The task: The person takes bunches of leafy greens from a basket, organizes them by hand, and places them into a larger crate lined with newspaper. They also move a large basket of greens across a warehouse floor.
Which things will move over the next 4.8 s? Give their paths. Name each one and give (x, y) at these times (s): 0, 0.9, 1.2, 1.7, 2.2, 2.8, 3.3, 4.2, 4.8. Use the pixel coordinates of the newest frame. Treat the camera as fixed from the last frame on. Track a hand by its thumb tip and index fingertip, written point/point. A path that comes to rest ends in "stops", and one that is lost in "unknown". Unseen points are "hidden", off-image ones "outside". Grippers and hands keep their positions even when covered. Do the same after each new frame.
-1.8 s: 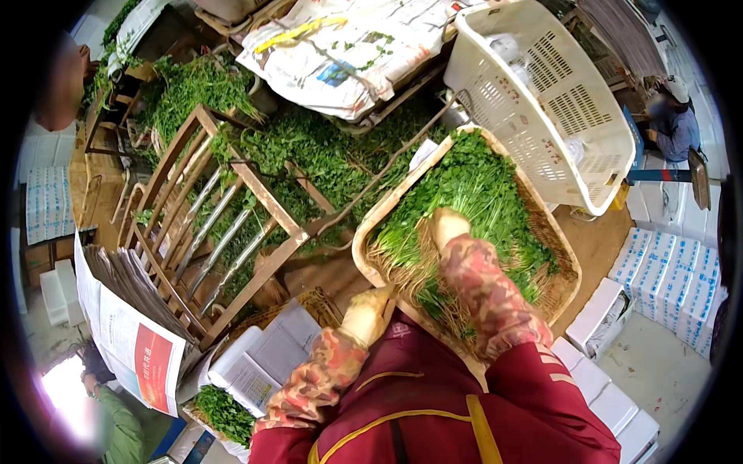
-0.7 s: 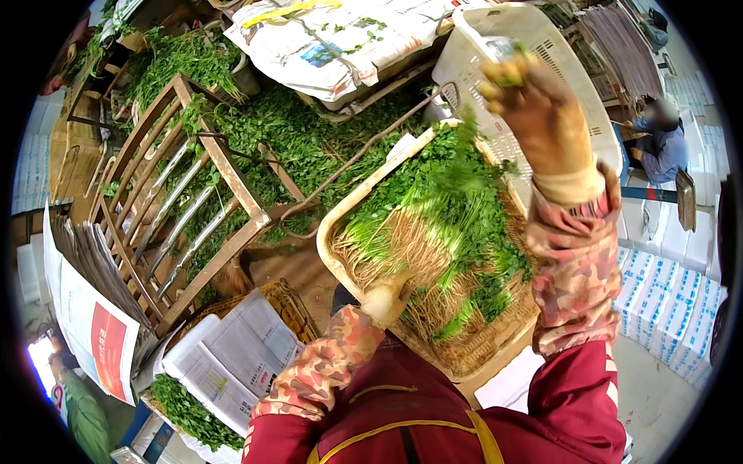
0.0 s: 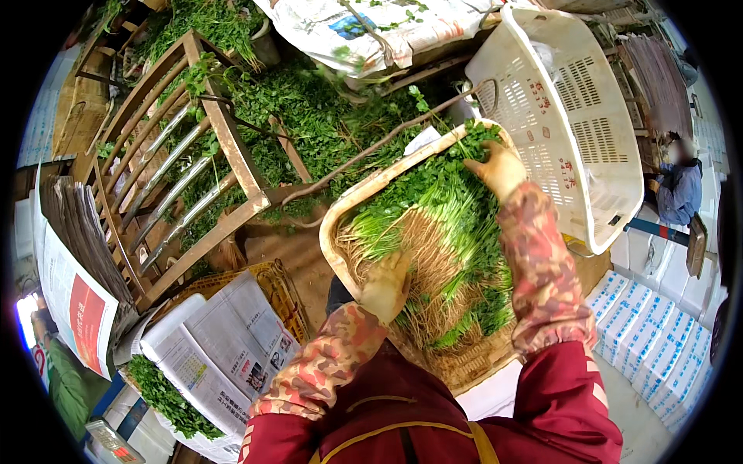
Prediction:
large bunch of cilantro with roots: (453, 226) (453, 226) (453, 226) (457, 220) (459, 217) (476, 205) (472, 204) (472, 202) (474, 191)
left hand: (408, 277)/(408, 255) (409, 275)/(411, 248) (400, 274)/(394, 257) (387, 268)/(387, 264) (407, 240)/(398, 212) (385, 243)/(393, 217) (436, 264)/(439, 250) (448, 271)/(460, 264) (424, 248)/(431, 254)
right hand: (470, 160)/(486, 145) (430, 242)/(421, 213) (437, 253)/(426, 233) (446, 278)/(430, 250) (447, 264)/(432, 254) (485, 286)/(479, 255) (479, 263)/(454, 245) (472, 276)/(463, 263) (479, 253)/(481, 252)

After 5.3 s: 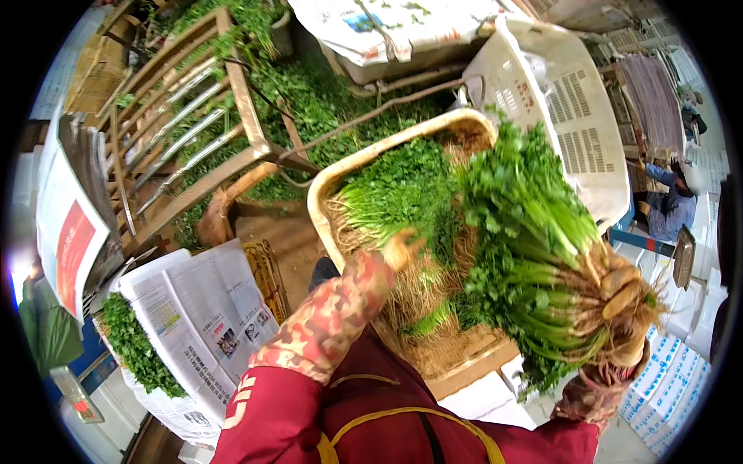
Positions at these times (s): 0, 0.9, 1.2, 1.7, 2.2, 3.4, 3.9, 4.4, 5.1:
large bunch of cilantro with roots: (546, 249) (214, 160) (217, 157) (171, 165) (161, 171) stops
small bunch of cilantro: hidden hidden hidden hidden hidden hidden (212, 138) (207, 134) (183, 137)
left hand: (425, 241)/(416, 230) (136, 141)/(150, 148) (133, 150)/(126, 158) (192, 155)/(180, 118) (187, 160)/(175, 124) (187, 152)/(175, 128) (164, 151)/(153, 137) (174, 147)/(166, 148) (216, 93)/(230, 95)
right hand: (632, 316)/(610, 313) (204, 80)/(190, 81) (239, 80)/(242, 76) (217, 60)/(228, 57) (221, 28)/(224, 34) (205, 83)/(221, 91) (196, 100)/(211, 95) (202, 92)/(213, 80) (180, 105)/(187, 90)

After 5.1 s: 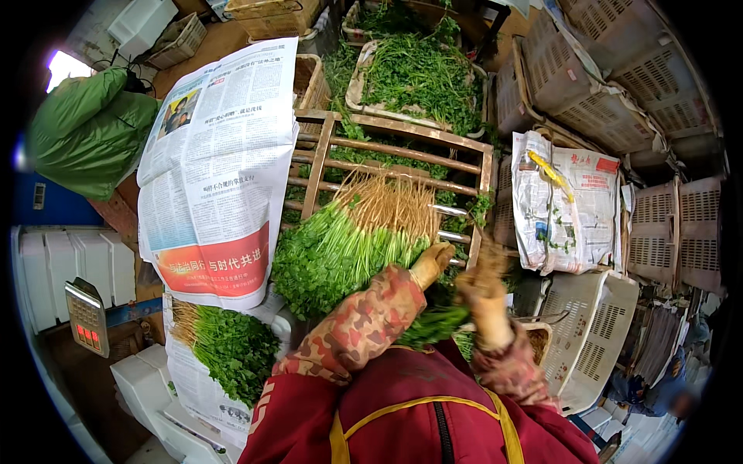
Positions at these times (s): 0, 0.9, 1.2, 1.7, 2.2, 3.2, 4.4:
small bunch of cilantro: (453, 313) (456, 251) (438, 236) (416, 249) (373, 307) (364, 334) (366, 329)
left hand: (453, 249)/(456, 253) (450, 279)/(441, 235) (412, 270)/(407, 221) (408, 280)/(398, 239) (346, 272)/(359, 258) (341, 269)/(340, 260) outside
right hand: (460, 284)/(463, 267) (539, 183)/(537, 170) (452, 256)/(460, 214) (490, 219)/(479, 185) (382, 242)/(354, 203) (351, 278)/(334, 251) (340, 283)/(323, 269)

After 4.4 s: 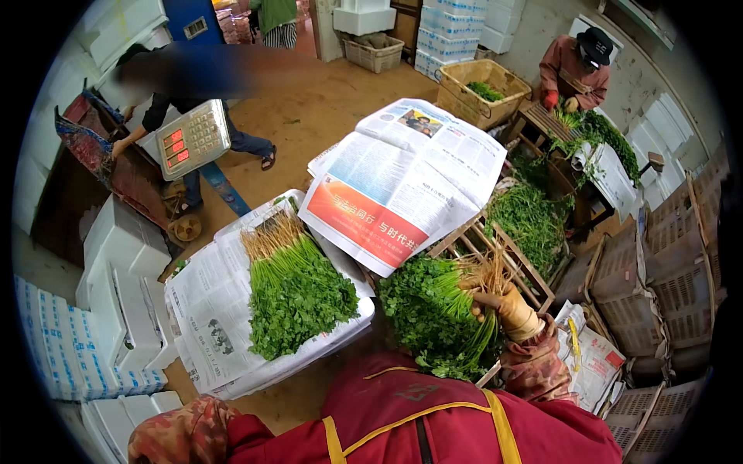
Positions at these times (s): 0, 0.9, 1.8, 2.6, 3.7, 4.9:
small bunch of cilantro: (478, 331) (383, 312) (272, 286) (270, 280) hidden hidden
left hand: outside (397, 334)/(380, 297) (265, 288)/(251, 285) (239, 277)/(230, 263) (455, 350)/(467, 328) (457, 345)/(468, 326)
right hand: (476, 298)/(467, 286) (378, 271)/(372, 253) (334, 331)/(331, 317) (386, 330)/(381, 312) (470, 318)/(477, 325) (475, 318)/(477, 319)

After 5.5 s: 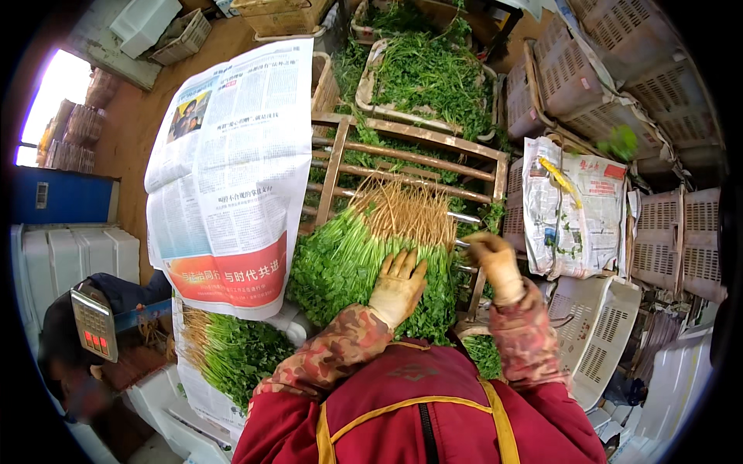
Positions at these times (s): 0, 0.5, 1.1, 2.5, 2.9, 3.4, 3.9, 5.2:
small bunch of cilantro: hidden hidden hidden (444, 293) (454, 299) (545, 318) (436, 272) (436, 272)
left hand: (422, 283)/(424, 260) (419, 284)/(420, 262) (408, 283)/(408, 265) (423, 298)/(440, 276) (428, 287)/(445, 267) (428, 272)/(443, 255) (403, 274)/(408, 253) (401, 275)/(391, 248)
right hand: (471, 241)/(467, 242) (447, 281)/(444, 274) (433, 257)/(434, 258) (440, 263)/(442, 258) (458, 272)/(456, 266) (570, 300)/(572, 295) (442, 252)/(456, 248) (434, 240)/(440, 233)

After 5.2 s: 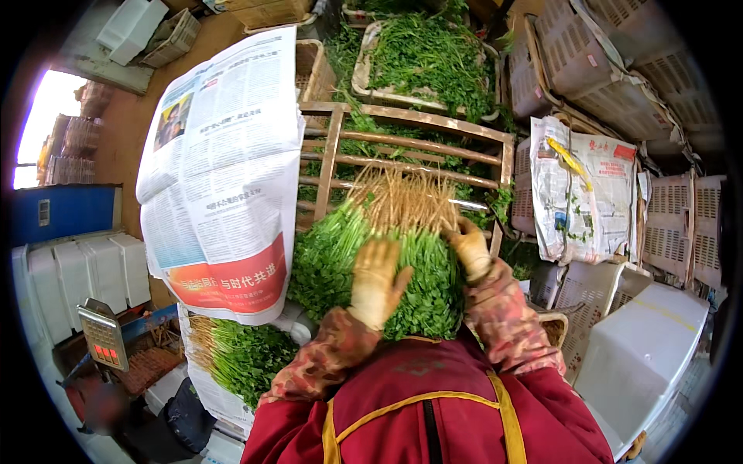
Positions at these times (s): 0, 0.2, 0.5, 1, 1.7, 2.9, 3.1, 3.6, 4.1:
small bunch of cilantro: (435, 267) (435, 267) (436, 271) (436, 278) (446, 287) (444, 291) (445, 299) (416, 319) (592, 230)
left hand: (408, 268)/(396, 239) (442, 279)/(439, 254) (436, 283)/(440, 257) (413, 265)/(409, 240) (426, 272)/(434, 253) (434, 276)/(455, 259) (437, 277)/(455, 264) (455, 256)/(457, 251) (476, 240)/(481, 232)
right hand: (442, 229)/(448, 221) (463, 230)/(453, 223) (415, 223)/(444, 210) (454, 237)/(461, 220) (478, 261)/(470, 238) (462, 249)/(462, 242) (459, 265)/(462, 253) (435, 290)/(438, 276) (621, 173)/(619, 156)

